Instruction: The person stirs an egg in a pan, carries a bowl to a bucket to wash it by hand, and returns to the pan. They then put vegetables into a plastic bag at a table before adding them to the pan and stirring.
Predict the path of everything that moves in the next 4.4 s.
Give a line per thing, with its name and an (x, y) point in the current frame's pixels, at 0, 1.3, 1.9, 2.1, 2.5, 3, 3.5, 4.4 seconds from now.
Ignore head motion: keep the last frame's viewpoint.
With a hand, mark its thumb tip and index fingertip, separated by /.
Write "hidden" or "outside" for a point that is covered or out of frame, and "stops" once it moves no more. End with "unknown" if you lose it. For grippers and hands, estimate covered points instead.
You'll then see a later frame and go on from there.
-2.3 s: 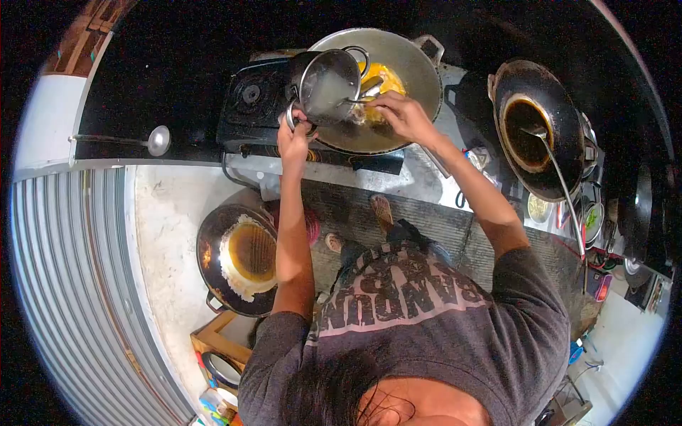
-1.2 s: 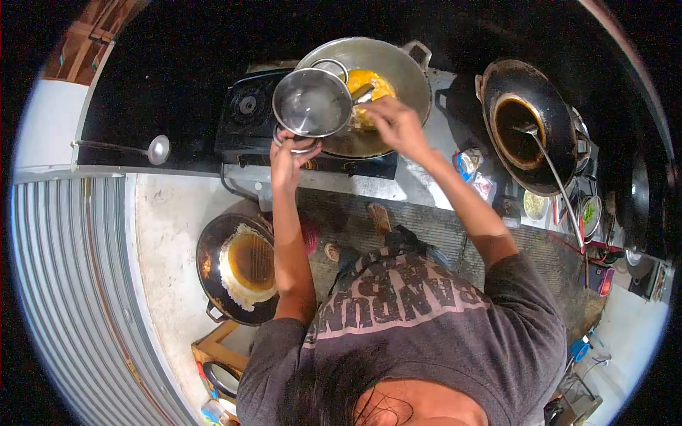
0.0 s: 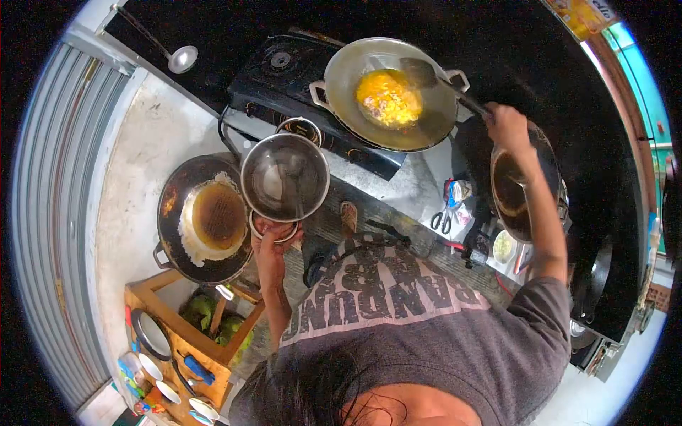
steel two-handled pot: (285, 178) (296, 188) (291, 185) (293, 184) (304, 179) (306, 179) (301, 180) (314, 173)
metal spoon: (297, 186) (307, 192) (301, 187) (303, 187) (315, 184) (315, 185) (310, 185) (323, 178)
long metal spatula: (448, 86) (433, 81) (425, 94) (418, 92) (427, 98) (456, 110) (423, 96) (425, 99)
left hand: (274, 229)/(273, 214) (284, 238)/(280, 228) (280, 235)/(276, 228) (282, 234)/(278, 226) (289, 230)/(286, 220) (293, 228)/(290, 219) (288, 230)/(286, 220) (300, 222)/(294, 215)
right hand: (490, 119)/(491, 107) (476, 95)/(471, 88) (456, 106)/(453, 101) (457, 108)/(454, 100) (467, 120)/(470, 114) (490, 108)/(490, 111) (452, 107)/(451, 100) (462, 123)/(460, 114)

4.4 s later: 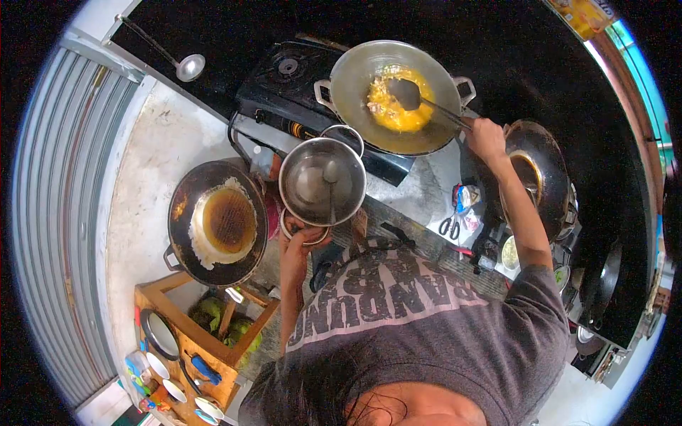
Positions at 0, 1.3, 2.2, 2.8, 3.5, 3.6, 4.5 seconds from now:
steel two-handled pot: (322, 182) (312, 174) (309, 172) (312, 173) (310, 180) (309, 183) (300, 247)
metal spoon: (330, 186) (321, 178) (317, 176) (321, 177) (319, 183) (318, 186) (310, 252)
long metal spatula: (433, 105) (445, 61) (403, 43) (381, 55) (350, 62) (342, 69) (440, 132)
left hand: (308, 229)/(302, 223) (298, 221)/(298, 217) (296, 222)/(296, 217) (300, 226)/(299, 221) (301, 233)/(299, 226) (301, 235)/(298, 228) (293, 295)/(290, 287)
right hand: (470, 129)/(468, 121) (470, 42)/(475, 43) (429, 21)/(425, 17) (397, 30)/(393, 26) (362, 31)/(359, 31) (353, 37)/(349, 37) (489, 120)/(476, 115)

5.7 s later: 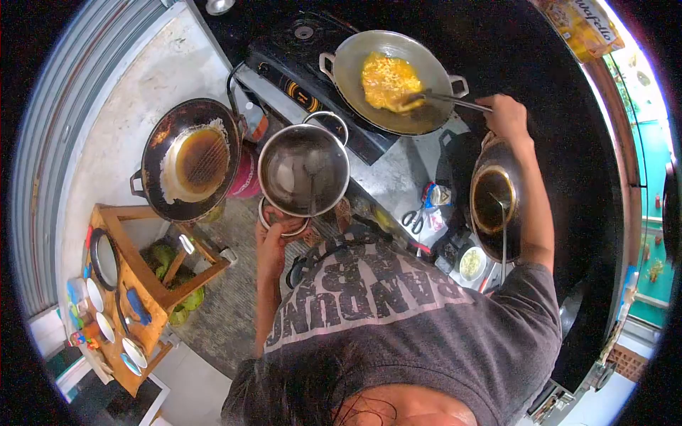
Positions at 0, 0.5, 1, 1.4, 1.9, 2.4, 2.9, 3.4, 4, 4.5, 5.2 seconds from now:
steel two-handled pot: (304, 170) (325, 159) (335, 157) (335, 155) (329, 152) (331, 124) (345, 100) (372, 75) (386, 67) stops
metal spoon: (312, 178) (335, 165) (344, 163) (344, 161) (336, 159) (336, 133) (359, 111) (378, 84) (401, 75) (411, 69) (383, 93)
long metal spatula: (441, 99) (434, 93) (414, 109) (434, 95) (418, 90) (422, 108) stops
left hand: (282, 221)/(280, 214) (309, 209)/(307, 200) (313, 206)/(312, 198) (317, 203)/(316, 196) (312, 199)/(311, 192) (313, 170)/(311, 164) (326, 145)/(322, 138) (350, 109)/(348, 106) (363, 97)/(360, 93) (363, 92)/(361, 89) (361, 91)/(359, 87)
right hand: (492, 111)/(483, 101) (476, 117)/(469, 106) (463, 133)/(458, 121) (464, 129)/(471, 121) (439, 120)/(446, 109) (451, 140)/(455, 128) (447, 144)/(451, 133) (410, 125)/(407, 100) (411, 88)/(410, 82) (422, 78)/(420, 71) (412, 94)/(402, 96)

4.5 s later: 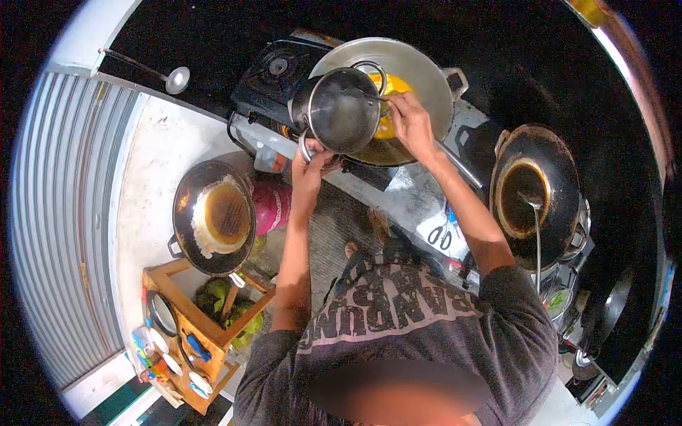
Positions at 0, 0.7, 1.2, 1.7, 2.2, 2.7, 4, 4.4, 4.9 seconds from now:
steel two-handled pot: (340, 110) (344, 107) (331, 96) (332, 96) (344, 95) (344, 94) (230, 291) (219, 368) (216, 416)
metal spoon: (375, 100) (362, 127) (401, 114) (409, 113) (385, 92) (393, 107) (246, 299) (221, 376) (214, 417)
left hand: (325, 153)/(322, 150) (327, 146)/(324, 141) (320, 132)/(317, 128) (319, 127)/(319, 127) (325, 124)/(328, 125) (324, 125)/(326, 123) (247, 340)/(240, 331) (235, 399)/(230, 393) outside
right hand: (392, 106)/(387, 99) (395, 118)/(386, 123) (433, 116)/(426, 115) (437, 119)/(432, 117) (415, 103)/(409, 96) (417, 114)/(411, 106) (259, 313)/(253, 310) (221, 363)/(221, 361) (207, 375)/(206, 372)

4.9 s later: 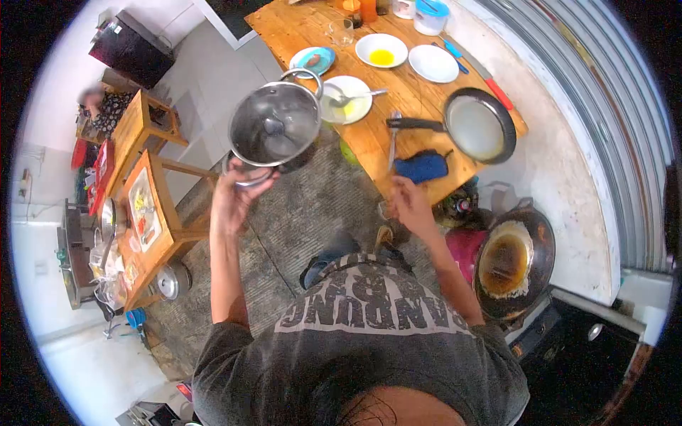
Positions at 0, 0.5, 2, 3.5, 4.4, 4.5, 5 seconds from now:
steel two-handled pot: (275, 124) (266, 32) (293, 25) stops
metal spoon: (281, 133) (268, 41) hidden (296, 32) stops
blue bowl: (312, 62) (312, 62) (309, 59) (310, 61) (310, 60) (310, 59) (316, 44)
white bowl with egg residue: (344, 100) (344, 100) (344, 100) (441, 64) (435, 63) stops
metal tablespoon: (354, 98) (354, 98) (354, 98) (449, 69) (434, 38) (407, 37) (385, 57)
left hand: (244, 173)/(249, 160) (244, 53)/(245, 47) (289, 60)/(294, 63) (289, 64)/(292, 66) (290, 64)/(294, 64) (291, 62)/(295, 62) (294, 47)/(301, 47)
right hand: (393, 193)/(393, 181) (356, 113)/(375, 108) (391, 68)/(405, 70) (456, 73)/(461, 78) (455, 45)/(452, 49) (430, 46)/(427, 49) (383, 64)/(382, 66)

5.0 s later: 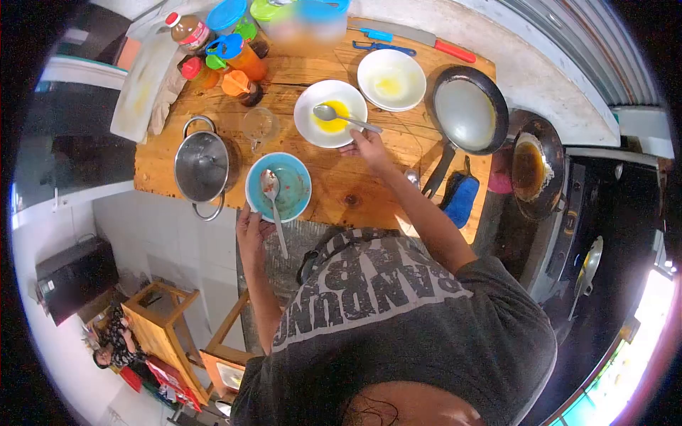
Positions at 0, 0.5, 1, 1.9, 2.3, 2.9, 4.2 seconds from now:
blue bowl: (278, 187) (317, 79) (367, 69) (395, 77) (397, 76) (386, 123) (431, 422)
metal spoon with red sauce stains: (275, 208) (300, 98) (354, 83) (392, 87) (396, 87) (383, 139) (427, 422)
white bowl with egg residue: (391, 79) (391, 79) (390, 81) (389, 85) (387, 82) (377, 124) (430, 411)
metal tablespoon: (343, 117) (386, 119) (418, 83) (443, 80) (447, 95) (453, 125) outside
white bowl with yellow liquid: (330, 114) (374, 114) (403, 81) (393, 81) (395, 79) (383, 126) outside
empty white bowl: (390, 84) hidden hidden hidden (397, 84) (391, 140) hidden
left hand: (257, 209)/(257, 196) (277, 96)/(284, 82) (339, 75)/(342, 72) (359, 69)/(355, 68) (380, 54)/(389, 62) (344, 99)/(361, 102) (452, 420)/(441, 415)
right hand: (350, 130)/(346, 128) (405, 129)/(398, 126) (426, 87)/(422, 88) (415, 159)/(417, 157) (427, 75)/(412, 69) (438, 126)/(409, 113) outside/(419, 421)

